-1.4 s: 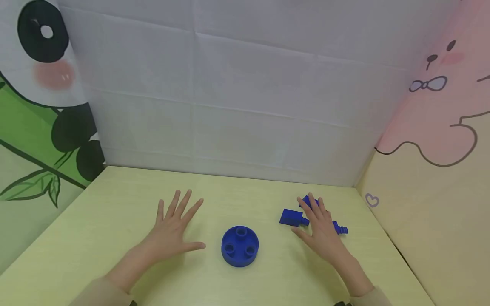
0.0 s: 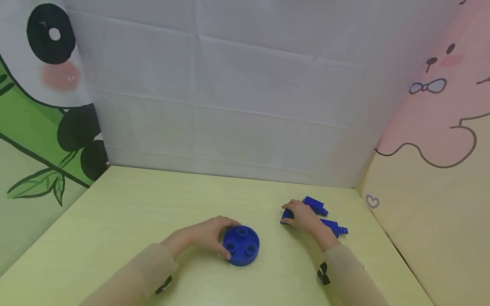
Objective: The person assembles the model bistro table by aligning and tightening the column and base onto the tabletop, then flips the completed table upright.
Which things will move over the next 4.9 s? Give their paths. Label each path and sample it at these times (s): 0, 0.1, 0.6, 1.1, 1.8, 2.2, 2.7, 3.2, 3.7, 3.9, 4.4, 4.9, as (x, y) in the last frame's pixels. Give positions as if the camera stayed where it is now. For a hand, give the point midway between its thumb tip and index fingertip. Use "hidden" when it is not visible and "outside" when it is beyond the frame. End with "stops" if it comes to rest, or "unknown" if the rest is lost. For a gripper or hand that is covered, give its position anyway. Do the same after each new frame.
blue threaded leg: (289, 218) (289, 218) (286, 211) (281, 208) (259, 229) (257, 236) (255, 233) (255, 229) stops
right hand: (275, 214) (275, 214) (273, 207) (272, 201) (258, 223) (253, 231) (251, 230) (245, 226) (244, 225) (243, 224) (247, 225) (247, 225)

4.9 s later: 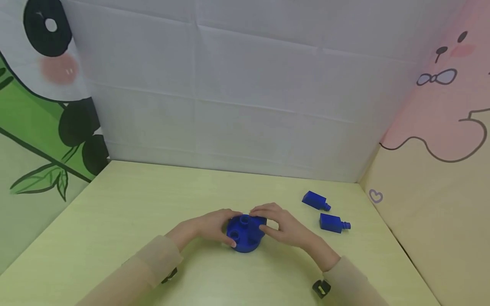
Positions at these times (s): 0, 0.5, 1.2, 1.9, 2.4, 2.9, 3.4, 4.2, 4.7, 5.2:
right hand: (248, 221) (249, 216) (252, 212) (253, 220) (253, 225) (254, 226) (257, 227) (250, 231) (248, 230) (245, 228)

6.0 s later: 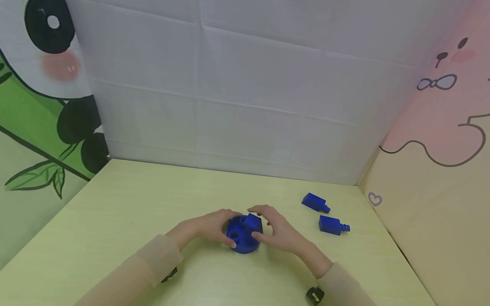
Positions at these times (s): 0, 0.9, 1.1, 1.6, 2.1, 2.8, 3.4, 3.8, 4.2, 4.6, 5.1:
left hand: (233, 229) (233, 229) (233, 229) (233, 229) (233, 229) (233, 229) (233, 229) (233, 229) (233, 229) (232, 225) (244, 224)
right hand: (244, 221) (243, 222) (243, 220) (246, 217) (251, 220) (253, 224) (252, 224) (255, 230) (256, 230) (262, 225) (298, 215)

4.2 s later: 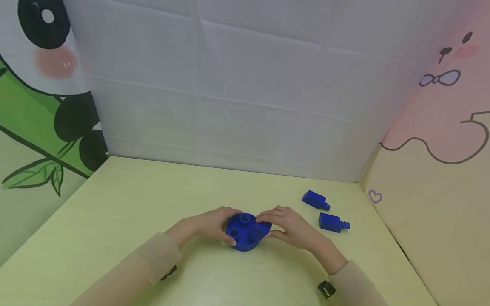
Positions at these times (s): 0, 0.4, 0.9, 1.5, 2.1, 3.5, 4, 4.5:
blue round top with three sockets: (244, 232) (244, 232) (244, 232) (243, 232) (244, 231) (250, 227) (249, 226) (247, 223)
blue threaded leg: (261, 229) (261, 229) (261, 229) (262, 227) (262, 227) (249, 227) (242, 224) (240, 220)
blue threaded leg: (332, 223) (332, 223) (332, 223) (330, 223) (328, 221) (284, 207) (269, 213) (262, 216)
left hand: (233, 227) (231, 223) (244, 222) (258, 225) (257, 225) (242, 226) (235, 221) (231, 213)
right hand: (255, 228) (261, 223) (298, 213) (314, 217) (313, 213) (282, 199) (270, 208) (264, 212)

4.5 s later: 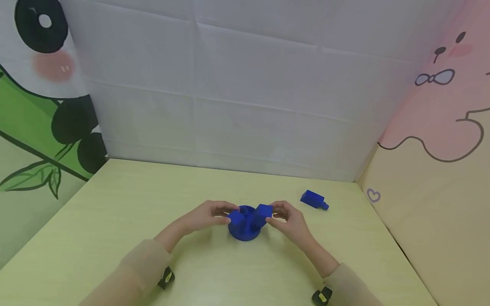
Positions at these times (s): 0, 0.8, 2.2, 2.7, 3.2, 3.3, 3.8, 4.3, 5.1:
right hand: (262, 212) (263, 217) (254, 217) (246, 217) (251, 215) (251, 215) (249, 214) stops

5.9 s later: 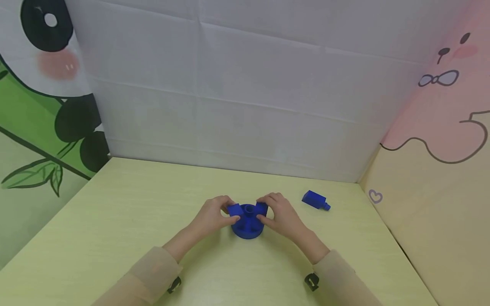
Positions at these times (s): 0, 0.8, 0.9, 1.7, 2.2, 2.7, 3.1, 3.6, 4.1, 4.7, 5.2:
blue threaded leg: (237, 212) (237, 213) (237, 213) (236, 213) (237, 213) (236, 213) (236, 213) (236, 213) (236, 214) (238, 211) (241, 202)
blue threaded leg: (260, 212) (262, 213) (262, 214) (264, 217) (263, 219) (262, 220) (263, 220) (263, 219) (261, 224) (255, 228) (245, 227)
left hand: (232, 212) (232, 212) (231, 213) (231, 213) (231, 213) (231, 212) (231, 212) (231, 212) (230, 210) (230, 202) (235, 192)
right hand: (251, 209) (255, 209) (256, 209) (257, 217) (256, 216) (256, 219) (256, 218) (260, 213) (288, 196) (302, 192) (303, 194)

